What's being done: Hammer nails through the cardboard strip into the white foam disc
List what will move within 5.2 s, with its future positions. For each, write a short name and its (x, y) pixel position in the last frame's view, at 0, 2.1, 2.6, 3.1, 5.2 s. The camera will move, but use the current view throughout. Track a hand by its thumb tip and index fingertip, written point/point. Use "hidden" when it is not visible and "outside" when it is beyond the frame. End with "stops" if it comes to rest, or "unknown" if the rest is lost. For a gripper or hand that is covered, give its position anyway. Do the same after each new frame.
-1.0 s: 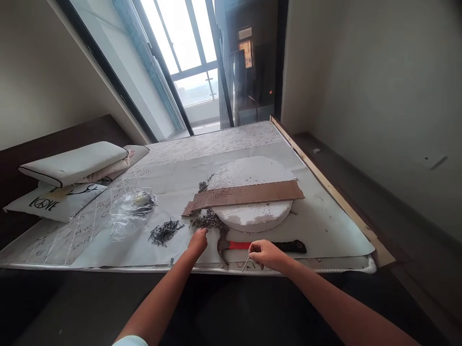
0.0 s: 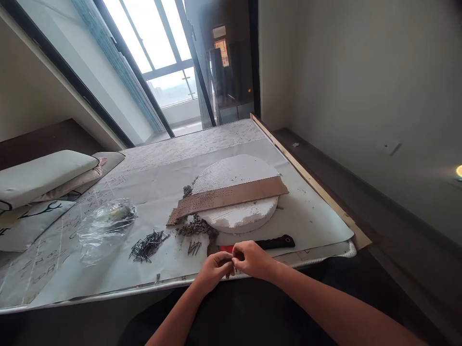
red and black claw hammer: (250, 245) (211, 223) (213, 225) (219, 214) (220, 213)
metal nail: (233, 262) (208, 196) (209, 195) hidden hidden
left hand: (237, 263)/(236, 266) (211, 194)/(210, 199) (212, 192)/(212, 197) (212, 197)/(212, 199) (212, 196)/(212, 201)
right hand: (234, 261)/(234, 263) (221, 260)/(220, 256) (224, 258)/(226, 254) (224, 241)/(229, 241) (219, 229)/(224, 231)

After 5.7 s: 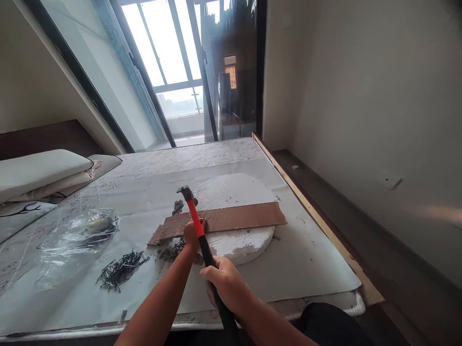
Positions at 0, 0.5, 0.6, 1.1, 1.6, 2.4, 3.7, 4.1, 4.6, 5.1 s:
red and black claw hammer: (206, 252) (213, 256) (213, 258) (216, 264) (217, 283) (223, 285) (219, 258) (220, 259) (226, 261) (224, 257)
metal nail: hidden hidden hidden hidden hidden (168, 279) hidden hidden (208, 224) (207, 224)
left hand: (206, 220)/(205, 223) (194, 223)/(199, 220) (188, 227)/(193, 223) (168, 274)/(175, 270) (163, 294)/(170, 288) (172, 284)/(170, 288) (210, 218)/(210, 217) (211, 219)/(211, 220) (210, 223)/(212, 222) (209, 223)/(212, 224)
right hand: (204, 274)/(207, 275) (208, 272)/(213, 276) (210, 271)/(214, 277) (211, 279)/(217, 285) (208, 298)/(207, 297) (218, 317)/(225, 306) (222, 306)/(223, 298) (218, 295)/(224, 297) (217, 283)/(225, 285) (219, 280)/(228, 281)

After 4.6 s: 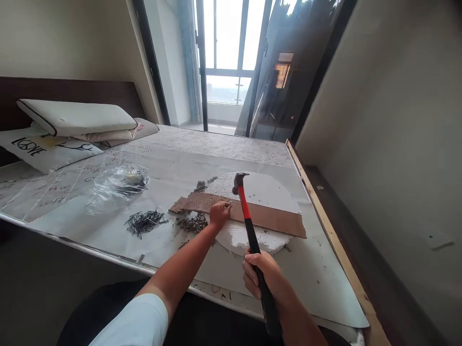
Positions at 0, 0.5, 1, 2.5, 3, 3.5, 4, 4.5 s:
red and black claw hammer: (253, 240) (251, 237) (248, 240) (247, 239) (247, 239) (242, 243) (244, 249) (248, 249)
left hand: (230, 205)/(232, 205) (230, 205)/(232, 207) (230, 206)/(231, 208) (229, 209)/(231, 209) (221, 205)/(222, 204) (212, 205)/(215, 205) (185, 250)/(186, 251) (185, 246)/(187, 250)
right hand: (243, 255)/(247, 260) (243, 253)/(249, 258) (242, 256)/(248, 260) (240, 261)/(245, 264) (240, 263)/(245, 264) stops

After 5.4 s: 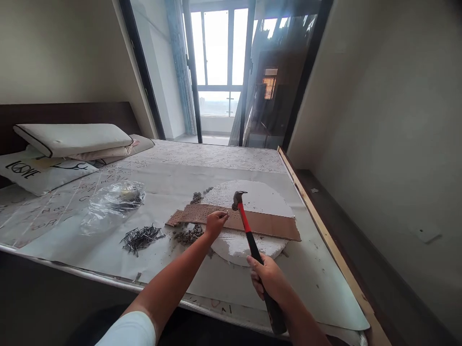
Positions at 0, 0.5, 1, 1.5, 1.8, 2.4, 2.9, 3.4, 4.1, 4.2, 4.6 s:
red and black claw hammer: (253, 248) (250, 248) (251, 250) (252, 246) (250, 249) (249, 250) (248, 251) (251, 246) (246, 254) stops
left hand: (229, 216)/(229, 217) (230, 215)/(231, 216) (230, 217)/(231, 219) (230, 216)/(231, 219) (230, 217)/(230, 219) (230, 218)/(230, 222) (229, 218)/(230, 222) (228, 219)/(230, 220) (193, 261)/(198, 259) (185, 263)/(189, 261) (183, 258)/(186, 264)
right hand: (245, 258)/(250, 263) (247, 269)/(244, 263) (247, 268)/(244, 263) (248, 268)/(244, 260) (247, 269)/(244, 261) stops

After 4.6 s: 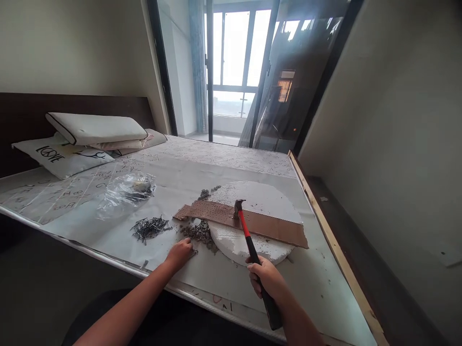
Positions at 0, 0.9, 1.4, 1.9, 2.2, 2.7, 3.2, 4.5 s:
red and black claw hammer: (253, 251) (265, 248) (263, 247) (264, 246) (265, 246) (262, 247) (255, 252) (258, 250)
metal nail: (192, 246) (237, 215) (238, 215) (237, 216) (237, 216) (237, 217) hidden hidden
left hand: (189, 250)/(190, 256) (239, 214)/(241, 215) (239, 215)/(241, 217) (239, 216)/(241, 218) (239, 216)/(241, 218) (235, 217)/(237, 217) (216, 232)/(222, 231) (229, 217)/(231, 219)
right hand: (250, 267)/(248, 261) (263, 264)/(258, 256) (261, 270)/(253, 257) (262, 270)/(254, 257) (262, 269)/(254, 257) (260, 271)/(252, 259) (254, 270)/(250, 263) (258, 270)/(253, 260)

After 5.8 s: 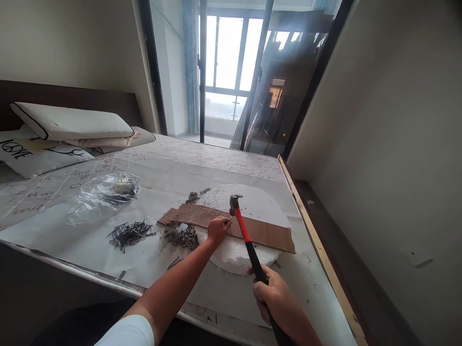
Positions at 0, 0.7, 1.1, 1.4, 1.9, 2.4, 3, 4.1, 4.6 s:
red and black claw hammer: (255, 258) (259, 255) (251, 259) (255, 259) (257, 257) (250, 263) (249, 265) (265, 258) (267, 260)
metal nail: hidden hidden hidden hidden hidden hidden hidden (216, 229) (232, 221)
left hand: (231, 221)/(232, 222) (231, 222)/(232, 224) (231, 222)/(232, 224) (231, 223)/(232, 226) (227, 224)/(229, 222) (221, 221)/(225, 221) (171, 263)/(173, 263) (215, 229)/(217, 230) (234, 220)/(236, 220)
right hand: (255, 287)/(246, 272) (257, 285)/(249, 270) (253, 287)/(245, 274) (253, 286)/(246, 275) (254, 285)/(248, 273) (250, 285)/(245, 276) (247, 287)/(242, 274) (263, 281)/(254, 263) (266, 281)/(256, 266)

